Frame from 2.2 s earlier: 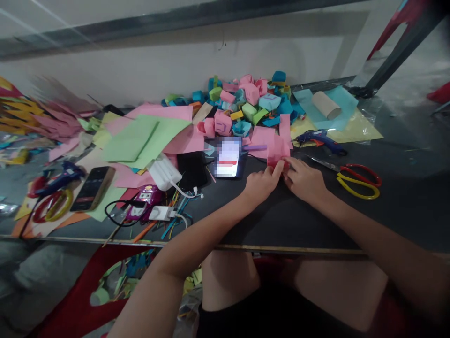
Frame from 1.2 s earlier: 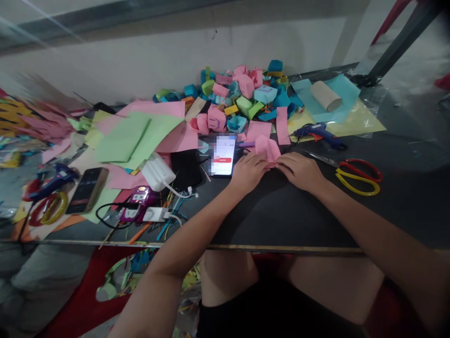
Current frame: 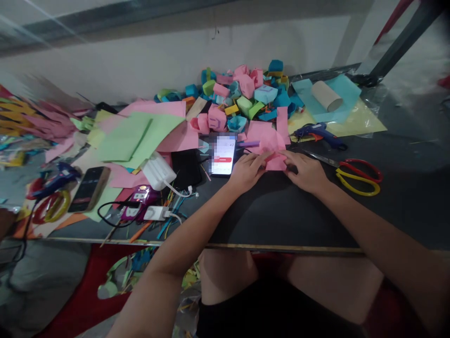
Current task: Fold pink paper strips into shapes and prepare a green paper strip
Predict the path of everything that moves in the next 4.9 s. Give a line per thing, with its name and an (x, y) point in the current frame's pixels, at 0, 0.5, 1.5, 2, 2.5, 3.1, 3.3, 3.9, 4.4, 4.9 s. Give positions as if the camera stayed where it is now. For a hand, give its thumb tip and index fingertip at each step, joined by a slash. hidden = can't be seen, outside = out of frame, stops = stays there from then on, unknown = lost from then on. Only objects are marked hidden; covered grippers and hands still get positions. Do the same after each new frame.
left hand: (262, 168)/(270, 153) (263, 167)/(268, 169) (265, 173)/(273, 174) (266, 173)/(271, 173) (270, 174)/(270, 172) (266, 175)/(267, 175) (268, 174)/(268, 174) (271, 175)/(266, 178) (266, 168)/(269, 161) (270, 174)/(267, 176)
right hand: (287, 167)/(275, 152) (284, 166)/(276, 162) (289, 169)/(277, 171) (287, 168)/(277, 169) (284, 172)/(276, 170) (280, 172)/(278, 174) (279, 171)/(280, 175) (278, 173)/(279, 175) (278, 167)/(281, 167) (281, 169)/(280, 168)

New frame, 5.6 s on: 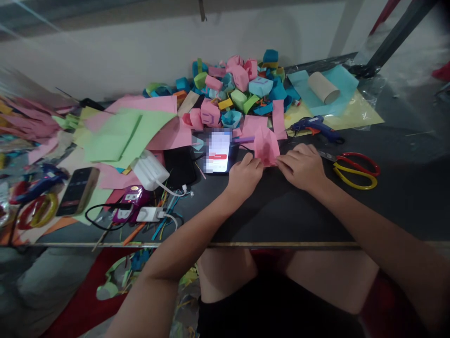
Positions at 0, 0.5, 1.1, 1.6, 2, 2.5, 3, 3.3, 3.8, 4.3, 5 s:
pink origami paper being folded: (266, 147) (270, 150) (268, 150) (270, 152) (272, 152) (272, 154) (271, 155) (270, 156) (271, 154) (275, 152) (270, 151)
left hand: (258, 165)/(260, 171) (263, 167)/(265, 167) (266, 166)/(265, 166) (267, 168)/(267, 168) (268, 170)/(266, 170) (269, 171)/(266, 172) (266, 172)/(268, 175) (265, 172)/(267, 174) (267, 170)/(270, 172) (269, 170)/(270, 171) (255, 159)/(261, 160)
right hand: (275, 162)/(274, 161) (273, 163)/(272, 167) (276, 161)/(275, 166) (274, 165)/(272, 169) (274, 167)/(271, 173) (273, 170)/(272, 175) (272, 171)/(272, 178) (273, 170)/(273, 174) (274, 169)/(275, 174) (274, 169)/(276, 176) (291, 157)/(286, 146)

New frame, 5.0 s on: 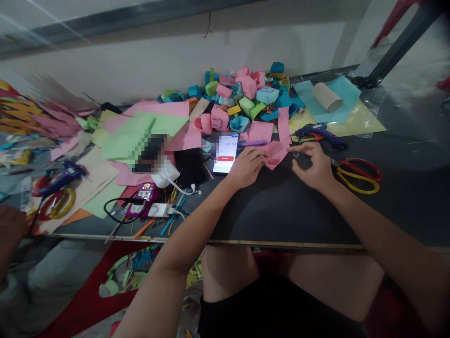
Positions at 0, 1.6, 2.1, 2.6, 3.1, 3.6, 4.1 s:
pink origami paper being folded: (276, 154) (278, 159) (277, 160) (278, 160) (275, 160) (281, 168) (277, 167)
dark smartphone in a tan case: (150, 153) hidden (144, 146) (139, 146) stops
right hand: (295, 160)/(291, 150) (289, 165)/(281, 165) (287, 165)/(279, 166) (287, 165)/(279, 166) (285, 167)/(278, 168) (281, 170)/(277, 168) (289, 165)/(278, 163)

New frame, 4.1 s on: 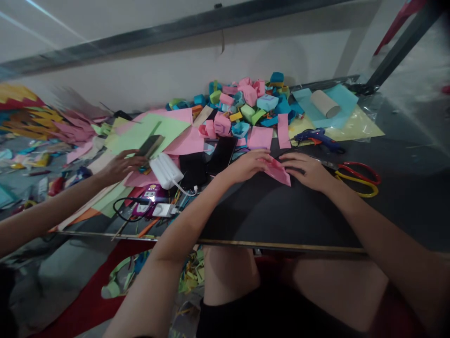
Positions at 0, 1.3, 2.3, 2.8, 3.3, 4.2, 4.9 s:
left hand: (266, 165)/(271, 172) (271, 178)/(274, 178) (274, 177)/(273, 174) (275, 175)/(275, 178) (275, 167)/(276, 170) (271, 184)/(274, 182) (277, 184)/(272, 181)
right hand: (288, 168)/(278, 167) (281, 178)/(274, 179) (279, 173)/(273, 177) (284, 175)/(280, 178) (285, 170)/(280, 169) (287, 184)/(282, 179) (289, 185)/(279, 172)

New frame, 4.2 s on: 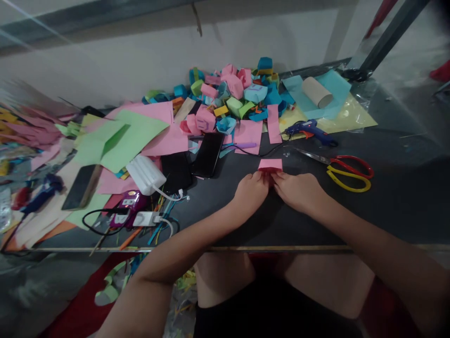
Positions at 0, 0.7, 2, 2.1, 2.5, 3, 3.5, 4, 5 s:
left hand: (261, 182)/(264, 180) (267, 182)/(262, 179) (266, 170)/(266, 168) (266, 169)/(264, 168) (268, 168)/(266, 167) (267, 168)/(265, 169) (267, 171)/(264, 171) (271, 175)/(268, 175) (267, 181)/(265, 153)
right hand: (278, 182)/(273, 176) (280, 183)/(269, 169) (275, 168)/(273, 165) (275, 166)/(274, 168) (277, 165)/(274, 168) (274, 167)/(273, 170) (271, 169)/(268, 172) (274, 171)/(271, 177) (275, 166)/(267, 160)

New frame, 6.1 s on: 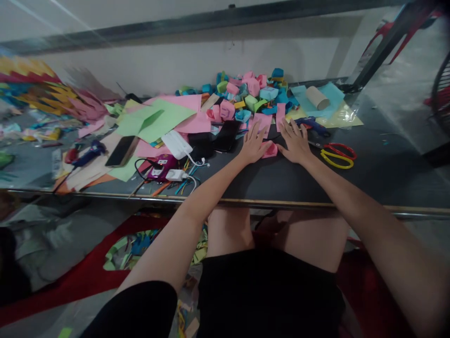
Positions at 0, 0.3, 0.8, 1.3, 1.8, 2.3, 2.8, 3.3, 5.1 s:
folded pink paper box: (227, 111) (227, 111) (230, 108) (241, 116) (253, 110) (264, 120) (244, 119) (238, 99) (203, 119)
left hand: (272, 143)/(269, 127) (263, 128)/(260, 122) (258, 122)/(256, 120) (257, 131)/(261, 112) (262, 130)/(273, 116) (262, 131)/(263, 121) (235, 101)/(235, 94) (241, 105)/(237, 98) (211, 131)/(204, 129)
right hand: (276, 144)/(277, 122) (276, 137)/(280, 113) (289, 131)/(299, 106) (299, 131)/(313, 105) (299, 131)/(314, 106) (294, 134)/(304, 107) (295, 133)/(303, 107) (295, 133)/(304, 108) (293, 130)/(301, 110)

